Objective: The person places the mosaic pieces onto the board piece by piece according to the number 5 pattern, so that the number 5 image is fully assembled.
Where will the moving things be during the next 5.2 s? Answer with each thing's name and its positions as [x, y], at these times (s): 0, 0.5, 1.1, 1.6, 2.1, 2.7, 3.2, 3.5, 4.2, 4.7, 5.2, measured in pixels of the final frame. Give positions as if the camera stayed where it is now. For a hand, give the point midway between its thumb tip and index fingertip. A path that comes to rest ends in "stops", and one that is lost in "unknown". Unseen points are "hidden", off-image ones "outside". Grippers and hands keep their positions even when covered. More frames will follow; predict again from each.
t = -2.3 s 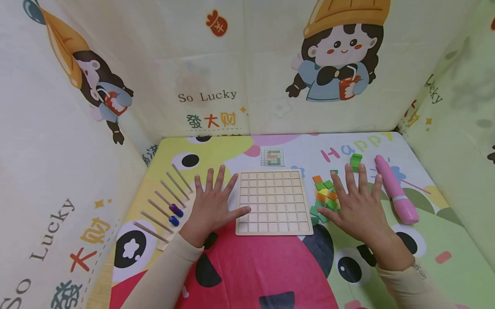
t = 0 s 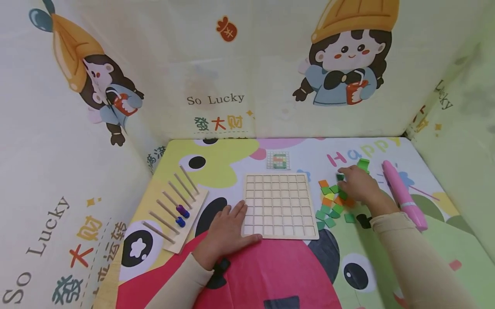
dark green quarter-circle tile: [340, 178] [341, 177] [338, 179] [312, 179] [288, 184] [267, 187] stops
right hand: [341, 179] [342, 179] [340, 180] [313, 179] [289, 182] [270, 186] [267, 186] [267, 185] [279, 187] [319, 179] [325, 186]

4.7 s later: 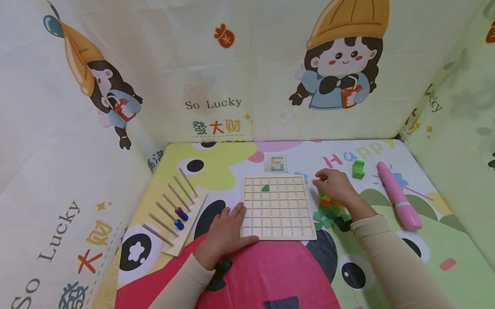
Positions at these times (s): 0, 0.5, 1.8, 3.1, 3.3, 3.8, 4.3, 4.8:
orange square tile: [319, 186] [318, 186] [291, 183] [264, 196] stops
right hand: [316, 180] [322, 188] [292, 184] [264, 195] [264, 196] [267, 196] [297, 193] [337, 197]

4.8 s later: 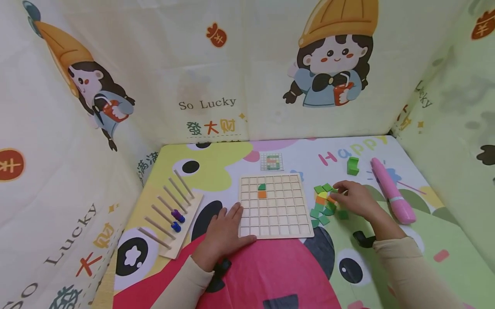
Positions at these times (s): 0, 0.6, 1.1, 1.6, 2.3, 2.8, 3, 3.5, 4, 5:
orange square tile: [342, 200] [342, 200] [341, 200] [331, 198] [286, 199] [262, 203] stops
right hand: [333, 193] [343, 203] [345, 205] [337, 200] [289, 200] [265, 203] [264, 204] [263, 203] [267, 202] [328, 199]

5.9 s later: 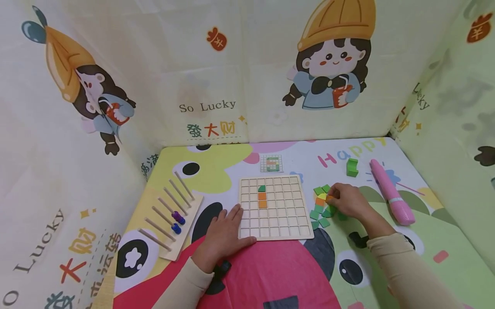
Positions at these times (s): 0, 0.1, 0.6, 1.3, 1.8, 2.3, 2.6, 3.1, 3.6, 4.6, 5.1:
orange square tile: [329, 198] [329, 196] [310, 196] [276, 202] [271, 203] stops
right hand: [330, 199] [329, 198] [311, 197] [275, 203] [271, 205] [271, 205] [271, 205] [282, 203] [312, 200] [320, 206] [321, 207]

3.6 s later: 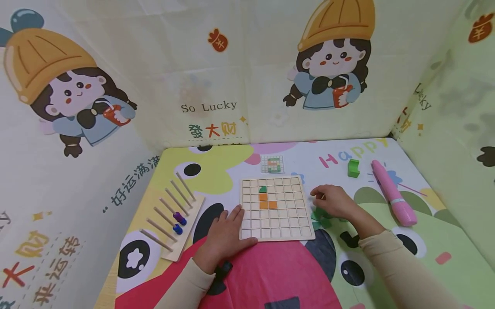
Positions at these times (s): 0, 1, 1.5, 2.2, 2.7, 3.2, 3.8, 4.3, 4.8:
orange square tile: hidden [320, 203] [320, 204] [306, 199] [286, 201] [281, 204] stops
right hand: [313, 200] [321, 207] [322, 207] [307, 201] [287, 203] [282, 205] [281, 204] [284, 202] [307, 192]

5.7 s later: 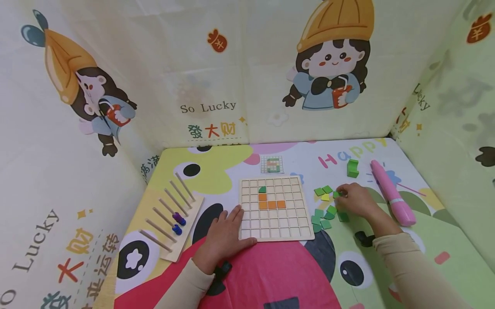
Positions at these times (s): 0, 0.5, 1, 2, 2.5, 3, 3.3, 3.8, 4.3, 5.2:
light green square tile: [336, 194] [337, 195] [326, 191] [273, 186] [269, 188] stops
right hand: [339, 197] [340, 198] [327, 194] [274, 187] [270, 188] [269, 189] [269, 189] [283, 185] [317, 186] [330, 189]

